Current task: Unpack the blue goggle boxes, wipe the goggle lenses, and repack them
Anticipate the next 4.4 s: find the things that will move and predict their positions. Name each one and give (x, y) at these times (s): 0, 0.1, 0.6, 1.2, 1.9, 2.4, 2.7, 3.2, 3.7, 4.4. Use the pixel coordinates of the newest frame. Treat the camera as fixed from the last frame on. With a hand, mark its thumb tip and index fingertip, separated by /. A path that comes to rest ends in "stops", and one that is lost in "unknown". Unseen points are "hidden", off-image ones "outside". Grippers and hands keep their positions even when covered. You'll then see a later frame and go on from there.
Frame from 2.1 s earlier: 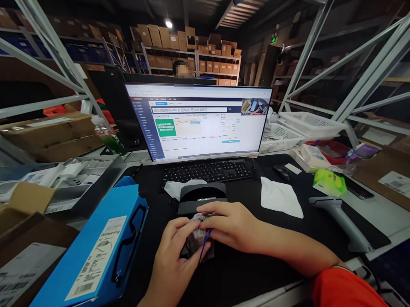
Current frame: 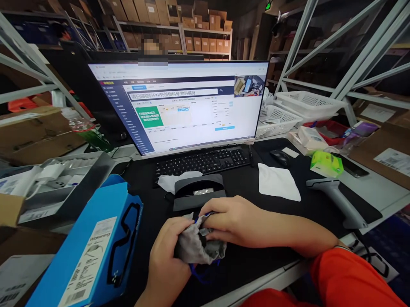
gray drawstring pouch: (197, 244) (198, 241) (201, 218) (202, 232) stops
mirrored goggles: (206, 233) (207, 226) (227, 180) (218, 169) (191, 206) (198, 212) (203, 212) (193, 200) (183, 202) (185, 202)
left hand: (195, 238)/(192, 224) (200, 240)/(191, 219) (189, 224)/(190, 219) (189, 216)/(167, 197) (178, 218)/(179, 211) (185, 227)/(161, 193) (189, 227)/(183, 190) (185, 201)/(185, 185) (175, 200)/(172, 185) (173, 203)/(172, 185)
right hand: (208, 239)/(205, 231) (210, 232)/(206, 228) (231, 181)/(224, 177) (249, 165)/(240, 158) (214, 173)/(211, 182) (230, 190)/(227, 193) (238, 194)/(229, 193) (252, 173)/(240, 164) (250, 175)/(252, 173) (257, 166)/(259, 163)

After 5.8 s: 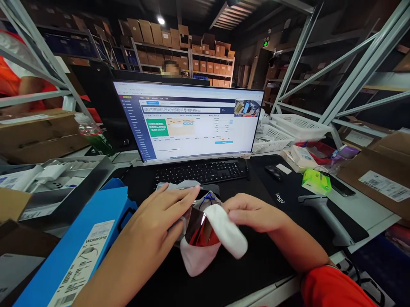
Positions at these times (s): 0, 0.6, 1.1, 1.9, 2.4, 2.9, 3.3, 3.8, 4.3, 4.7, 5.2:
mirrored goggles: (195, 223) (178, 223) (182, 224) (190, 220) (177, 212) (174, 208) (174, 204) (174, 188) (195, 196) (196, 190) (177, 196)
white cleaning cloth: (221, 232) (203, 244) (197, 238) (211, 231) (263, 167) (279, 151) (282, 150) (201, 198) (234, 185) (219, 197) (271, 165)
left hand: (178, 215)/(200, 190) (168, 213)/(174, 205) (172, 214)/(182, 203) (176, 212)/(182, 201) (151, 199)/(151, 186) (147, 203)/(148, 197) (151, 204)/(149, 198) (152, 200)/(150, 191) (185, 203)/(188, 184) (186, 205)/(182, 186) (158, 196)/(163, 179)
right hand: (230, 220)/(220, 232) (194, 245)/(205, 225) (201, 243)/(219, 225) (207, 230)/(223, 215) (250, 154)/(248, 152) (269, 150)/(276, 152) (268, 150)/(267, 155) (220, 199)/(194, 215) (210, 186)/(224, 185) (198, 196)/(223, 202) (233, 178)/(258, 181)

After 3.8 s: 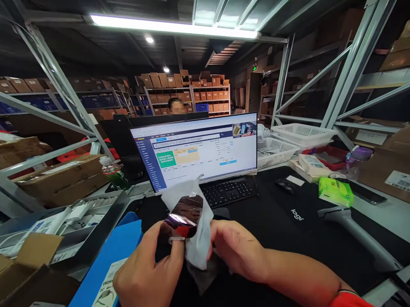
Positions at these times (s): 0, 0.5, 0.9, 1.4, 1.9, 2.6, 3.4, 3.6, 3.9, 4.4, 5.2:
mirrored goggles: (183, 218) (202, 224) (204, 218) (186, 226) (192, 242) (201, 254) (197, 251) (196, 251) (197, 256) (194, 262) (194, 214)
white cleaning cloth: (199, 230) (218, 220) (209, 232) (242, 208) (245, 195) (225, 231) (209, 262) (207, 263) (216, 254) (219, 266) (214, 250)
left hand: (164, 233)/(161, 224) (194, 233)/(194, 213) (195, 235)/(189, 216) (169, 228)/(173, 210) (172, 239)/(180, 218) (184, 245)/(189, 226) (194, 251)/(201, 245) (192, 248)/(198, 240) (189, 245)/(196, 239) (181, 244)/(189, 235) (210, 261)/(198, 235)
right hand: (222, 227)/(201, 246) (213, 213)/(228, 210) (203, 225)/(229, 228) (237, 202)/(262, 202) (255, 203)/(280, 203) (223, 251)/(235, 240) (213, 259)/(227, 257) (217, 254)/(224, 253) (224, 251)/(232, 248) (226, 263)/(236, 253) (226, 244)/(236, 244)

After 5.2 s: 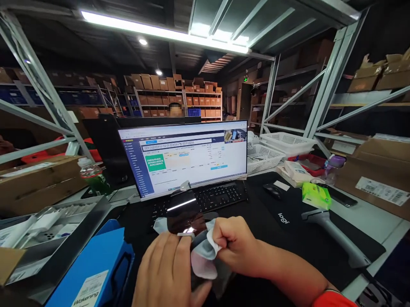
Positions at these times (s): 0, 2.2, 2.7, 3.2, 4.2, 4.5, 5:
mirrored goggles: (185, 218) hidden hidden hidden (197, 249) (197, 255) (194, 256)
white cleaning cloth: (205, 254) (202, 246) (214, 234) (220, 228) (229, 231) (227, 244) (206, 262)
right hand: (216, 248)/(227, 246) (194, 265)/(224, 252) (217, 218)/(230, 224) (220, 221)/(235, 221) (230, 244)/(246, 218) (222, 254)/(240, 222) (194, 263)/(221, 239)

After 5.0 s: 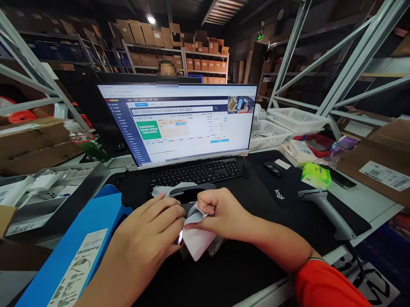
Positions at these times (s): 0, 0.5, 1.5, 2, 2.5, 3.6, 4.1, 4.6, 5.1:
mirrored goggles: (186, 226) (186, 225) (185, 226) (186, 229) hidden (172, 204) (167, 187) (188, 189) (184, 193)
white cleaning cloth: (197, 234) (199, 225) (196, 242) (200, 221) (196, 228) (252, 187) (182, 220) (198, 218) (189, 223)
left hand: (183, 229)/(186, 227) (185, 229)/(179, 228) (185, 230)/(180, 234) (190, 229)/(184, 229) (192, 227)/(189, 225) (164, 214)/(162, 223) (164, 214)/(155, 201) (187, 219)/(188, 207) (184, 229)/(188, 212)
right hand: (185, 233)/(215, 213) (194, 237)/(217, 209) (190, 239)/(208, 223) (194, 225)/(216, 207) (191, 233)/(210, 218) (259, 175)/(267, 168) (178, 228)/(204, 200) (189, 199)/(222, 191) (183, 219)/(208, 200)

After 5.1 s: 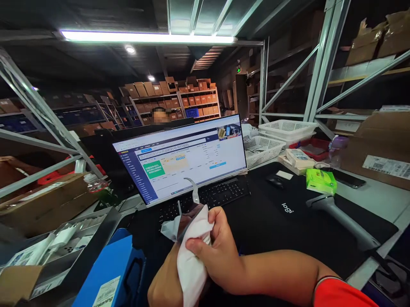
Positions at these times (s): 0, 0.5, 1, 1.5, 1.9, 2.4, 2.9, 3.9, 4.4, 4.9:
mirrored goggles: (186, 224) (187, 220) (187, 221) (191, 219) (194, 223) (189, 229) (192, 231) (175, 218) (187, 248) (191, 241)
white cleaning cloth: (193, 253) (197, 246) (196, 242) (195, 240) (198, 238) (196, 248) (207, 232) (191, 257) (208, 247) (192, 267)
left hand: (191, 261)/(191, 243) (191, 250)/(195, 239) (194, 256)/(194, 248) (186, 256)/(192, 256) (194, 253)/(195, 256) (193, 260)/(196, 250) (193, 253)/(197, 242) (190, 244)/(187, 228) (170, 255)/(176, 221) (181, 256)/(184, 241)
right hand: (186, 250)/(208, 227) (189, 230)/(200, 189) (184, 240)/(196, 200) (182, 249)/(198, 205) (190, 236)/(199, 209) (187, 238)/(194, 222) (198, 223)/(202, 199) (184, 247)/(194, 204) (202, 247)/(191, 217) (191, 288)/(177, 237)

